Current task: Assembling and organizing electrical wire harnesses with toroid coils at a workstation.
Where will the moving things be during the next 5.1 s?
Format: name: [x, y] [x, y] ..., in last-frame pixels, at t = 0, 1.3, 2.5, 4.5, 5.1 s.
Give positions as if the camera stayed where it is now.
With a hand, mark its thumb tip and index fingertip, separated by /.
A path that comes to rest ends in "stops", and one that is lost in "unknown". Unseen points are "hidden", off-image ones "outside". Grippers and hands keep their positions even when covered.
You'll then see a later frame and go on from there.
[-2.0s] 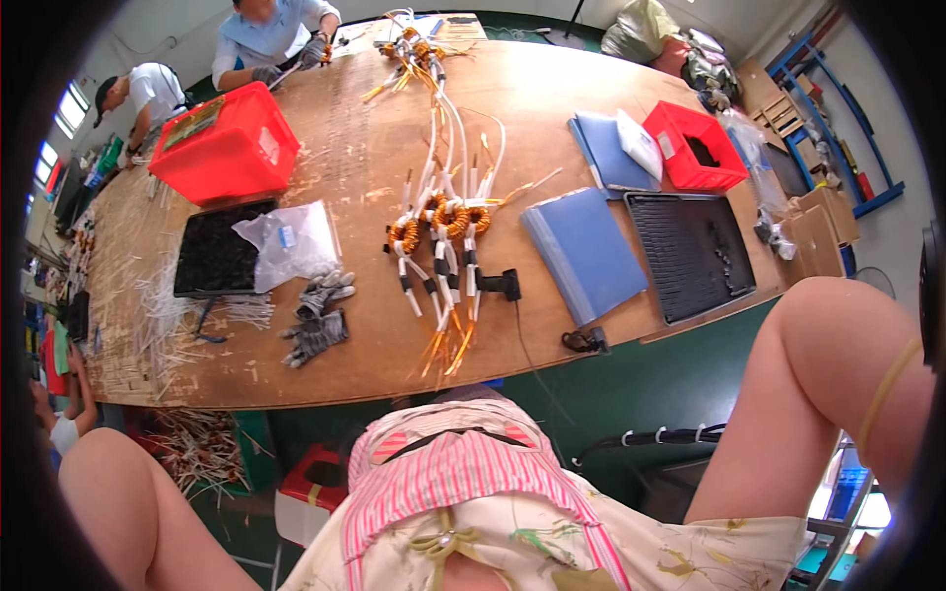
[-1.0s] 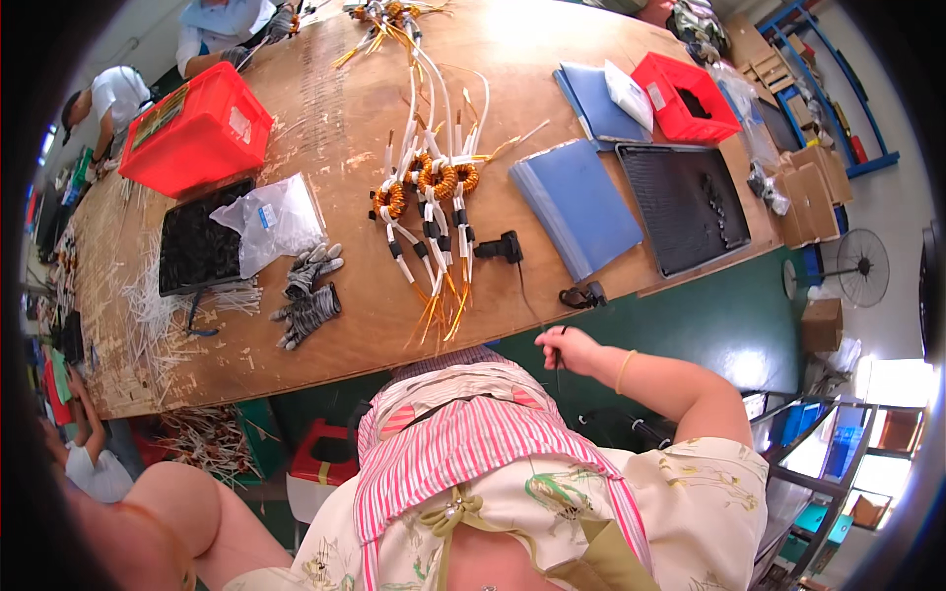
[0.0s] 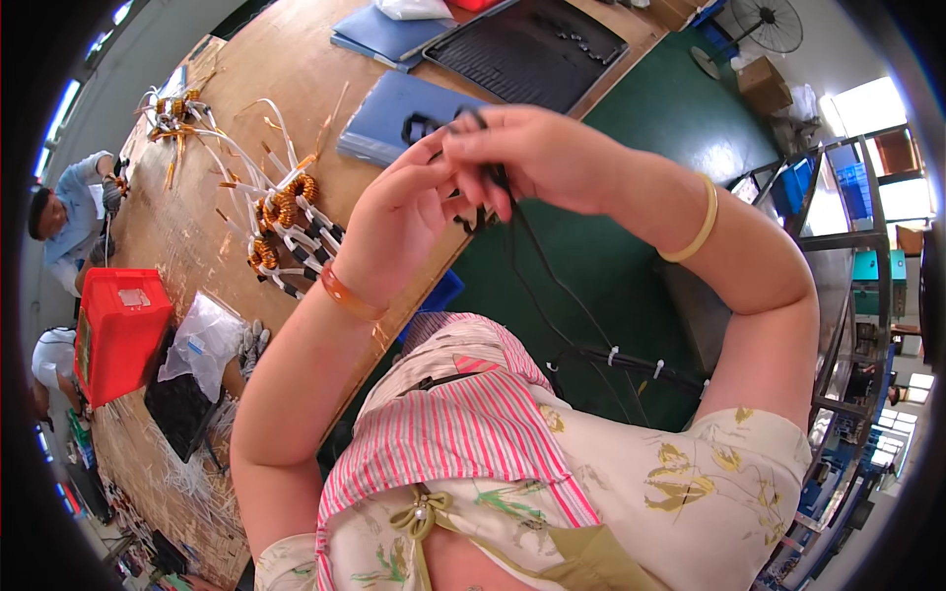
black wrist camera with strap and cable: [424, 133] [354, 298] [276, 368] [303, 292] [289, 312]
black wrist camera with strap and cable: [479, 204] hidden [405, 203] [384, 259] [387, 259]
left hand: [429, 154]/[476, 154] [441, 351]/[457, 336] [321, 364]/[332, 300] [369, 305]/[355, 262] [367, 303]/[334, 244]
right hand: [455, 146]/[455, 176] [372, 283]/[369, 316] [414, 221]/[399, 184] [375, 217]/[352, 188] [372, 211]/[340, 217]

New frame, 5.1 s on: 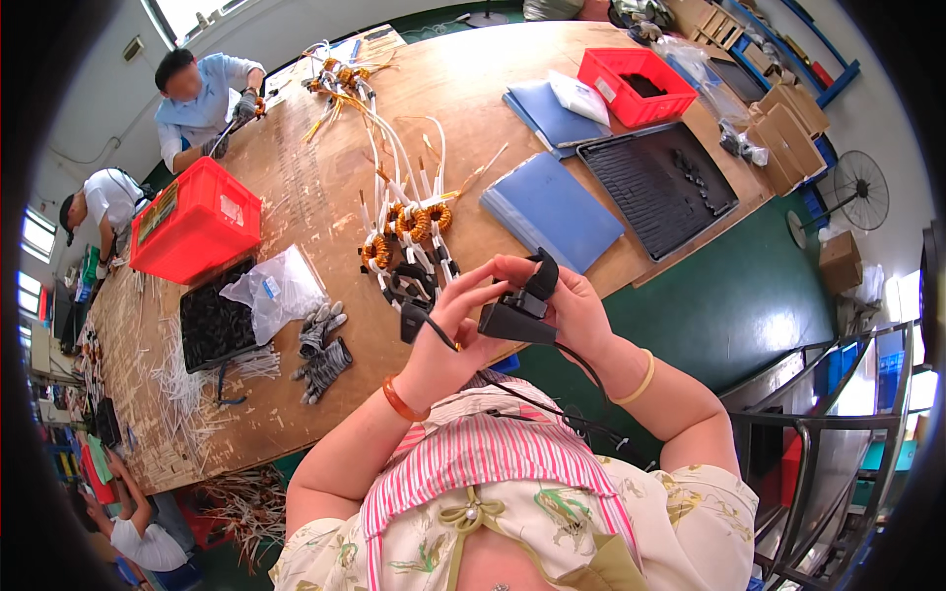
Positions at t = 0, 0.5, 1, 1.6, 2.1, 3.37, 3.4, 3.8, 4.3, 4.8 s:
black wrist camera with strap and cable: [415, 313] [412, 269] [466, 296] hidden hidden [446, 282] [442, 288] [510, 298] [416, 272] [386, 284]
black wrist camera with strap and cable: [520, 313] [512, 336] [547, 380] [522, 341] [523, 347] [541, 311] [541, 311] [540, 328] [593, 372] [601, 392]
left hand: [494, 339]/[495, 282] [479, 316]/[490, 299] [523, 364]/[537, 357] [500, 306]/[533, 307] [530, 315]/[535, 298] [493, 307]/[497, 276] [497, 313]/[498, 273] [525, 350]/[534, 301] [463, 310]/[475, 282] [424, 303]/[452, 297]
right hand: [536, 273]/[506, 264] [527, 258]/[507, 233] [448, 239]/[462, 178] [462, 282]/[466, 277] [461, 296]/[463, 287] [529, 142]/[499, 151] [536, 141]/[508, 147] [532, 152]/[488, 171] [517, 249]/[500, 265] [491, 356]/[483, 351]

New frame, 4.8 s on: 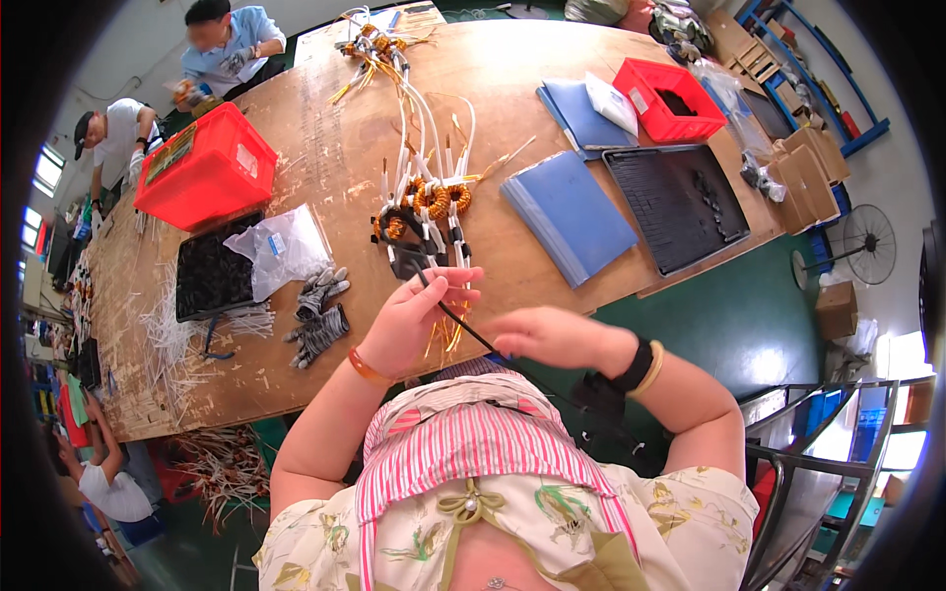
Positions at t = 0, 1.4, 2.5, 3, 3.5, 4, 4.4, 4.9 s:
black wrist camera with strap and cable: [405, 254] hidden [262, 464] [292, 314] [326, 322] [328, 324] [327, 328] [325, 341]
black wrist camera with strap and cable: [603, 393] hidden hidden [488, 375] [450, 382] [456, 379] [463, 383] [465, 381]
left hand: [441, 279]/[470, 277] [205, 493]/[203, 489] [267, 457]/[273, 461] [267, 317]/[284, 310] [355, 355]/[371, 350] [338, 334]/[356, 349] [316, 355]/[324, 341] [320, 369]/[292, 333]
right hand: [500, 343]/[491, 336] [645, 511]/[649, 510] [663, 458]/[668, 454] [381, 319]/[371, 262] [335, 324]/[338, 308] [356, 335]/[349, 313] [366, 334]/[346, 311] [363, 336]/[337, 297]

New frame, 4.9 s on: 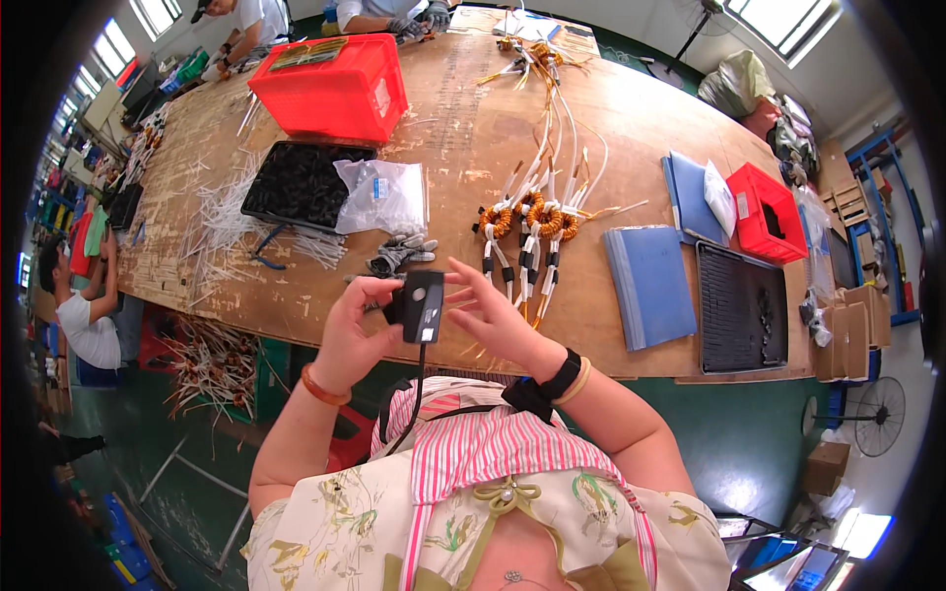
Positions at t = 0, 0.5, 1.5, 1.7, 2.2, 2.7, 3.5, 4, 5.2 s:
black wrist camera with strap and cable: [420, 306] [414, 304] [411, 295] [419, 293] [427, 300] [411, 303] [417, 327] [418, 326] [428, 325]
black wrist camera with strap and cable: [531, 396] [509, 401] [492, 403] [498, 398] [503, 394] [496, 410] [498, 400] [499, 403] [514, 420]
left hand: [407, 330]/[397, 285] [384, 296]/[389, 265] [414, 241]/[381, 212] [400, 220]/[381, 215] [396, 205]/[421, 203] [422, 205]/[421, 189] [438, 184]/[441, 182] [464, 197]/[472, 184] [421, 182]/[427, 181]
right hand: [452, 316]/[445, 269] [415, 327]/[412, 287] [410, 320]/[411, 292] [423, 310]/[421, 288] [429, 313]/[429, 296] [407, 326]/[412, 300] [407, 313]/[419, 313] [413, 311]/[424, 312] [421, 326]/[405, 307]

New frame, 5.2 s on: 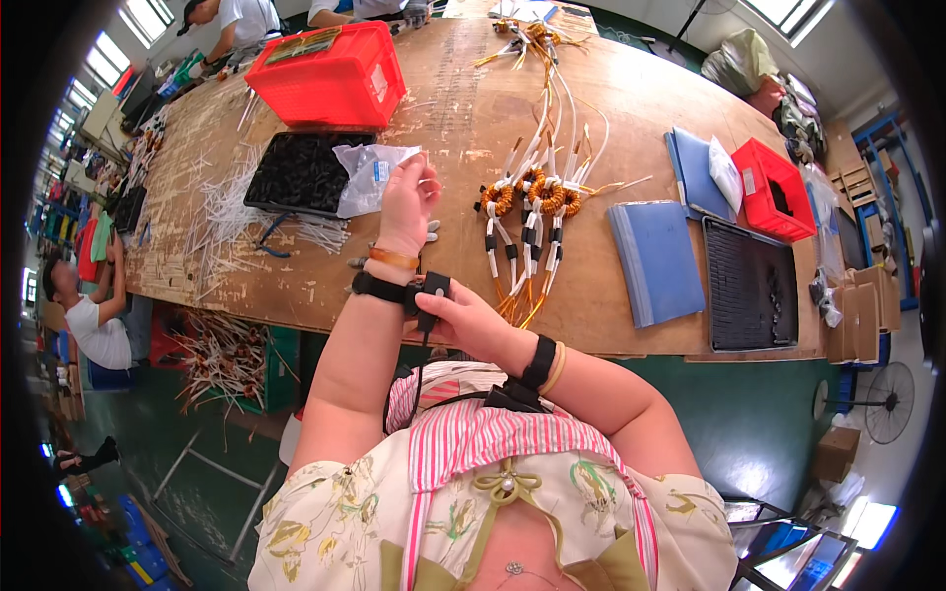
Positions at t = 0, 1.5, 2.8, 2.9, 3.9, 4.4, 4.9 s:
black wrist camera with strap and cable: [427, 300] [329, 353] hidden hidden [292, 391] [324, 410] [311, 403]
black wrist camera with strap and cable: [516, 396] [613, 366] [578, 434] [546, 436] [436, 398] [474, 389] [465, 380]
gray knit work glove: [369, 275] [369, 275] [403, 289] [416, 296] [394, 307] [414, 308] [402, 308]
left hand: [417, 159]/[423, 159] [351, 212]/[361, 204] [392, 294]/[395, 271] [389, 288]/[394, 284] [355, 319]/[359, 308] [376, 322]/[375, 312] [365, 319]/[368, 316]
right hand: [420, 300]/[404, 283] [622, 239]/[591, 242] [523, 378]/[526, 365] [499, 370]/[504, 359] [370, 322]/[376, 310] [405, 326]/[412, 321] [406, 307]/[407, 315]

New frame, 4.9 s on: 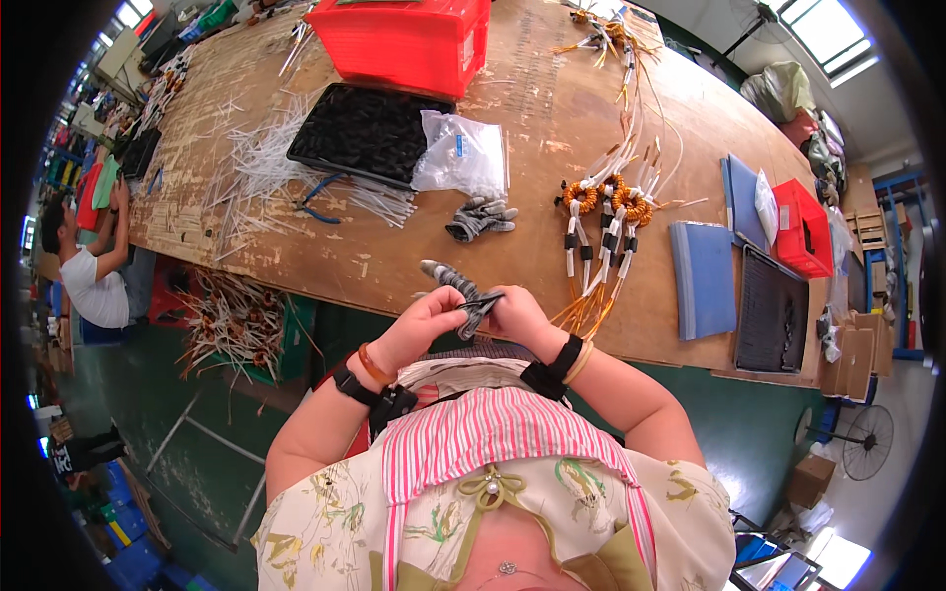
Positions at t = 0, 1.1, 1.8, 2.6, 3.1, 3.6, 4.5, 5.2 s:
black wrist camera with strap and cable: [389, 405] hidden hidden hidden [361, 382] [360, 360] [385, 384] [387, 377]
black wrist camera with strap and cable: [544, 380] [519, 340] [472, 331] [478, 314] [499, 320] [495, 347] [495, 322] [461, 319]
gray knit work glove: [463, 294] [439, 236] [396, 240] [424, 210] [446, 219] [433, 242] [456, 217] [447, 220]
left hand: [461, 314]/[462, 310] [443, 279]/[427, 287] [431, 285]/[419, 287] [438, 268]/[426, 261] [414, 252]/[404, 230] [348, 213]/[351, 216] [452, 283]/[446, 273] [437, 256]/[436, 251]
right hand: [489, 300]/[487, 308] [455, 225]/[433, 229] [409, 222]/[377, 229] [435, 161]/[390, 154] [447, 164]/[396, 161] [417, 199]/[379, 203] [426, 212]/[405, 182] [430, 194]/[422, 183]

